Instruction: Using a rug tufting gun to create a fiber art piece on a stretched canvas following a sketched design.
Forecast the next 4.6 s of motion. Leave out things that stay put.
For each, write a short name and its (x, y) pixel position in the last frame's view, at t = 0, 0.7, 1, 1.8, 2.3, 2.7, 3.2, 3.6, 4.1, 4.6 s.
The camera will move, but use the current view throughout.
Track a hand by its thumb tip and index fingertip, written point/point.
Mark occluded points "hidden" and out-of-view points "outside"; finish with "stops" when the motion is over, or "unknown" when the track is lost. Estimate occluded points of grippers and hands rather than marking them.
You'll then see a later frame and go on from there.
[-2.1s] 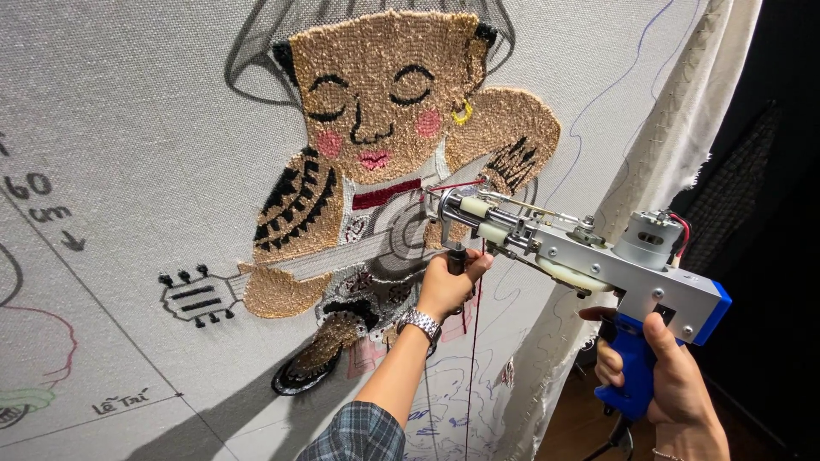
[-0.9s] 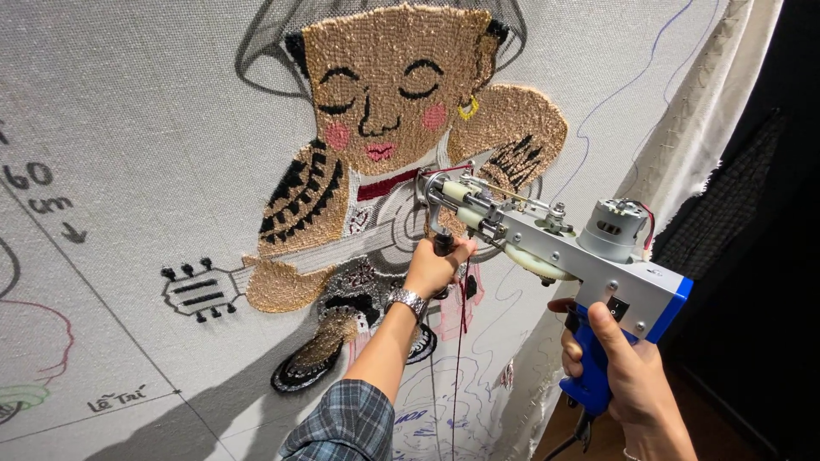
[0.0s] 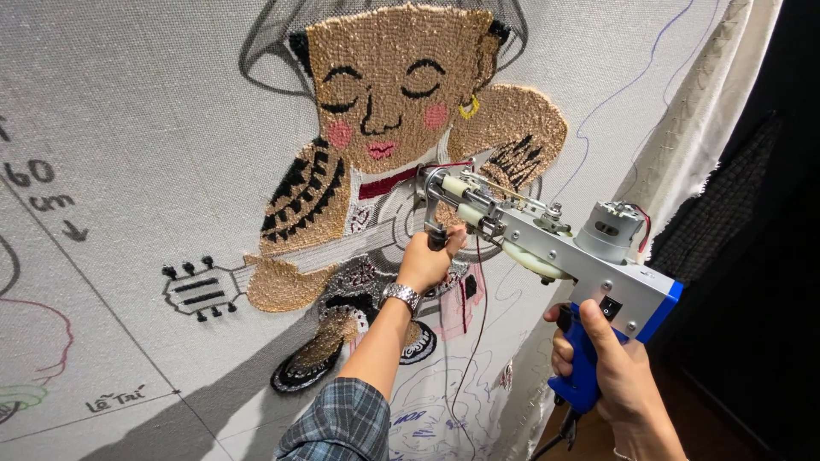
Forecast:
silver and blue tufting gun: (565, 259) (570, 260) (568, 259) (614, 281) (608, 278) (604, 278) (605, 278) (596, 270) (571, 264) (575, 264)
left hand: (466, 235)/(463, 234) (470, 232)/(466, 232) (469, 232)/(467, 229) (495, 253)/(494, 254) (494, 264)/(492, 267) (493, 264)/(490, 265) (494, 263)/(487, 260) (489, 258)/(483, 255) (477, 244)/(472, 249) (479, 246)/(471, 241)
right hand: (588, 299)/(554, 322) (594, 303)/(551, 317) (593, 303)/(552, 320) (663, 332)/(593, 328) (655, 329)/(589, 330) (650, 326)/(587, 329) (653, 326)/(587, 326) (639, 319)/(581, 323) (603, 306)/(556, 318) (605, 305)/(558, 321)

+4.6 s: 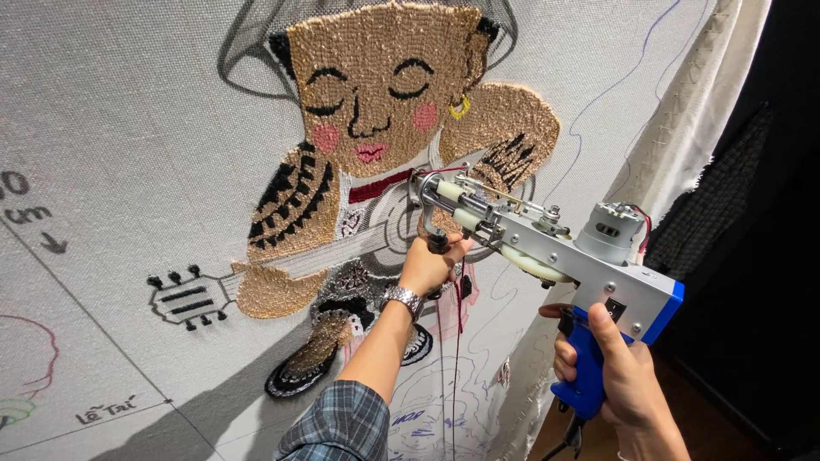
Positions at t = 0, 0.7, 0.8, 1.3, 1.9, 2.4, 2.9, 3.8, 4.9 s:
silver and blue tufting gun: (565, 260) (565, 257) (564, 256) (567, 257) (608, 272) (610, 277) (602, 278) (555, 259) (568, 257)
left hand: (470, 244)/(463, 239) (468, 240)/(462, 234) (470, 241)/(463, 234) (470, 238)/(464, 234) (488, 248)/(487, 251) (494, 259)/(490, 262) (489, 264)/(488, 265) (468, 244)/(464, 247) (474, 235)/(465, 232)
right hand: (594, 301)/(550, 317) (597, 299)/(551, 322) (598, 299)/(552, 323) (601, 300)/(556, 323) (656, 319)/(587, 324) (660, 325)/(592, 331) (649, 324)/(586, 334) (587, 303)/(543, 316) (604, 302)/(558, 325)

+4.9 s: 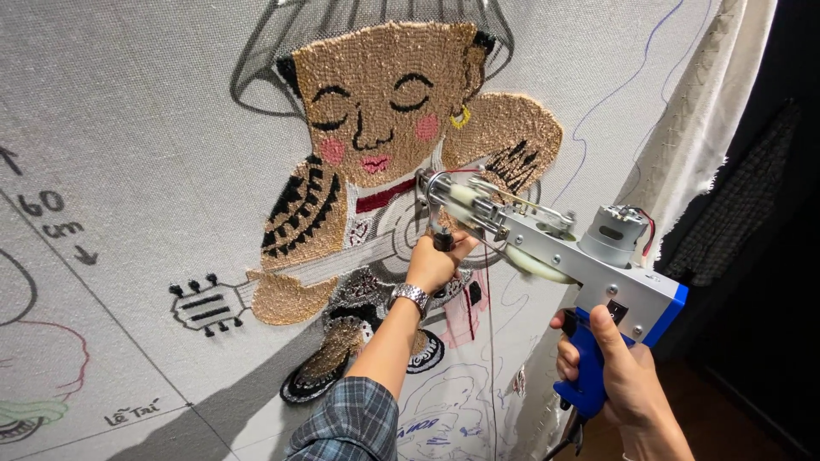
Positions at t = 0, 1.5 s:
silver and blue tufting gun: (569, 261) (572, 279)
left hand: (477, 241)/(469, 238) (457, 280)/(461, 275)
right hand: (602, 305)/(560, 328) (521, 343)/(492, 311)

